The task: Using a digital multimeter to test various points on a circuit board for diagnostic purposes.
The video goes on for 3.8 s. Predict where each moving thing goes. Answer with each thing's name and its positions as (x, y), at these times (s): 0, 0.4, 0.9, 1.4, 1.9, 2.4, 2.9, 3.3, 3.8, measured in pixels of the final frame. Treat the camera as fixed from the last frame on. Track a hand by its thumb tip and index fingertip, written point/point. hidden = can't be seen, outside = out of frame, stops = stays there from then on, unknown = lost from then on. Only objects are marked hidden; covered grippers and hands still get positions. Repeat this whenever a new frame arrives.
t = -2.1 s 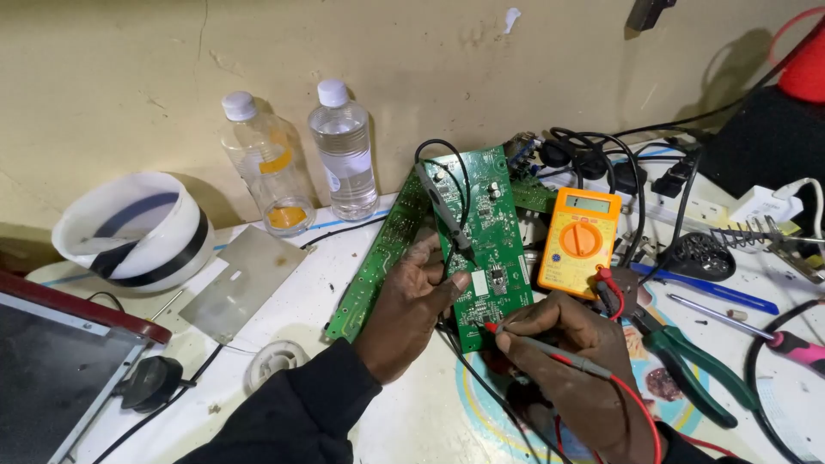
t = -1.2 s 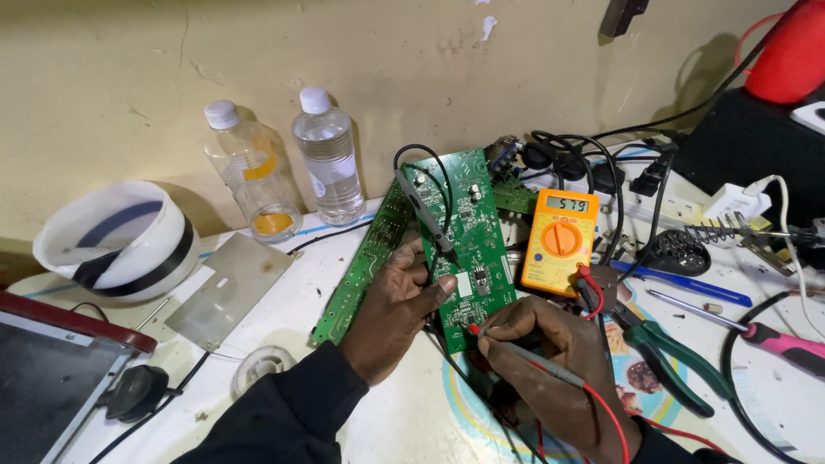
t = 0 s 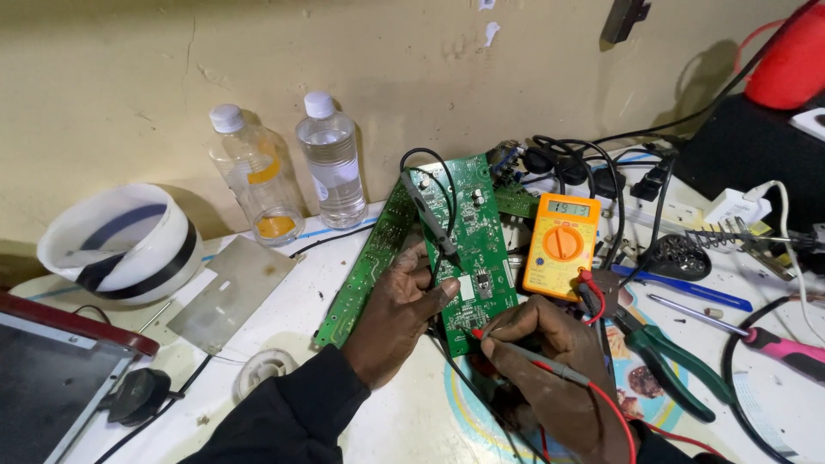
red-tipped multimeter probe: (532, 357) (532, 354) (532, 354) (531, 352) (530, 359) (511, 384) stops
right hand: (487, 340)/(499, 341) (488, 335)/(498, 338) (487, 335)/(497, 339) (488, 335)/(494, 336) (487, 341)/(496, 341) (475, 358)/(487, 360) (473, 360)/(479, 362) stops

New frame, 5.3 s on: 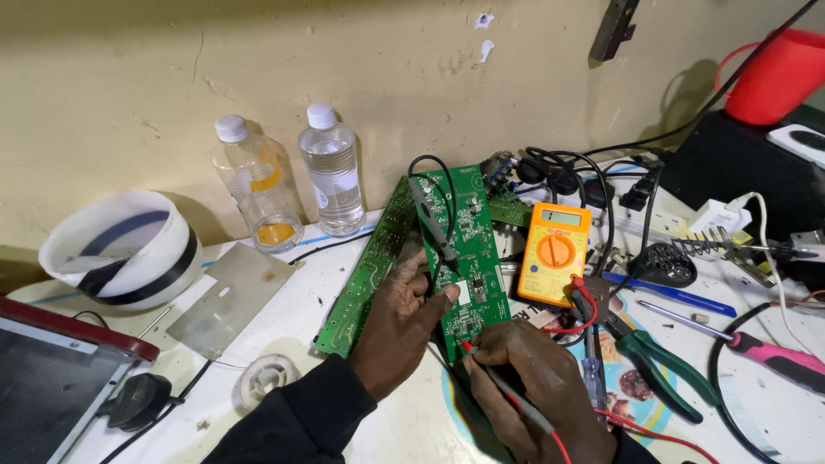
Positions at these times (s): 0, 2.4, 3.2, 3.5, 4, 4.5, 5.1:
red-tipped multimeter probe: (505, 388) (507, 395) (507, 395) (489, 400) (495, 370) (491, 382) (490, 382)

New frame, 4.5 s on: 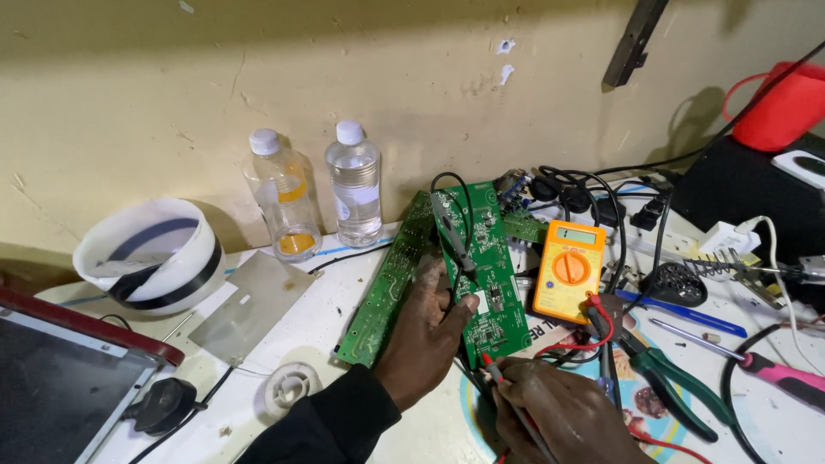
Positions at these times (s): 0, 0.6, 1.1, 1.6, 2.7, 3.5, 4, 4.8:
red-tipped multimeter probe: (513, 403) (512, 404) (508, 409) (502, 397) (499, 390) stops

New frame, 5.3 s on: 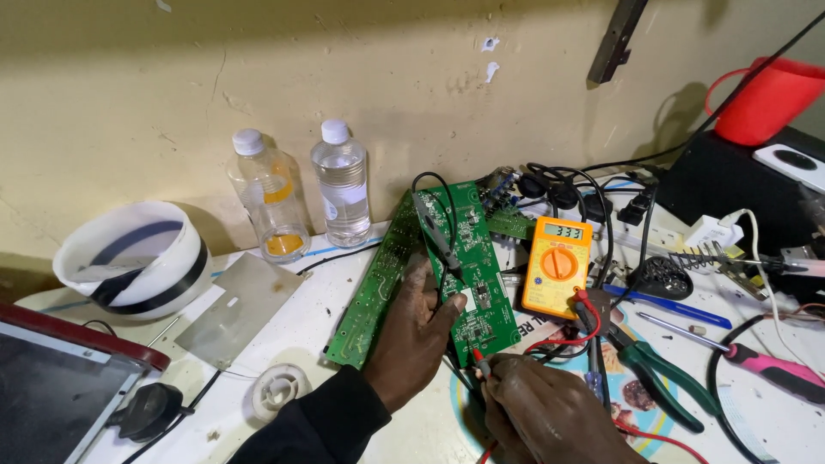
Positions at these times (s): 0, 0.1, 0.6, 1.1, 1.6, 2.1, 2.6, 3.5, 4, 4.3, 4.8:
red-tipped multimeter probe: (490, 383) (490, 383) (490, 384) (489, 386) (497, 405) stops
right hand: (488, 395)/(504, 404) (489, 395)/(503, 406) (487, 398)/(487, 398) (484, 394)/(493, 403) (476, 389)/(476, 376) (477, 393)/(478, 383) (471, 401)/(488, 406) (472, 400)/(492, 406) (471, 399)/(490, 404) (471, 401)/(490, 402) (473, 398)/(494, 411)

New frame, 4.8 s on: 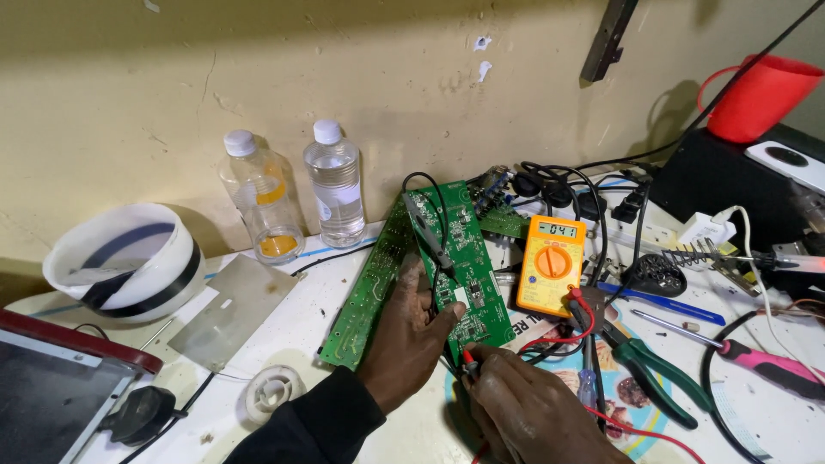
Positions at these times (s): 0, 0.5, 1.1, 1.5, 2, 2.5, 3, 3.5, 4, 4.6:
green circuit board: (460, 272) (445, 264) (447, 265) stops
black-tipped multimeter probe: (429, 235) (411, 234) stops
left hand: (458, 304)/(418, 253) (450, 299)/(421, 273) (451, 302)/(400, 260) (452, 301)/(403, 259) (453, 301)/(404, 260) (451, 304)/(399, 263) (451, 303)/(402, 260) (451, 303)/(401, 261) (451, 304)/(404, 261) (453, 304)/(408, 260)
right hand: (465, 396)/(486, 410) (473, 383)/(477, 383) (476, 387)/(474, 377) (471, 391)/(472, 378) (469, 388)/(472, 386) (472, 384)/(477, 379) (473, 386)/(472, 376) (477, 386)/(480, 383) (476, 383)/(480, 386) (474, 385)/(475, 373)

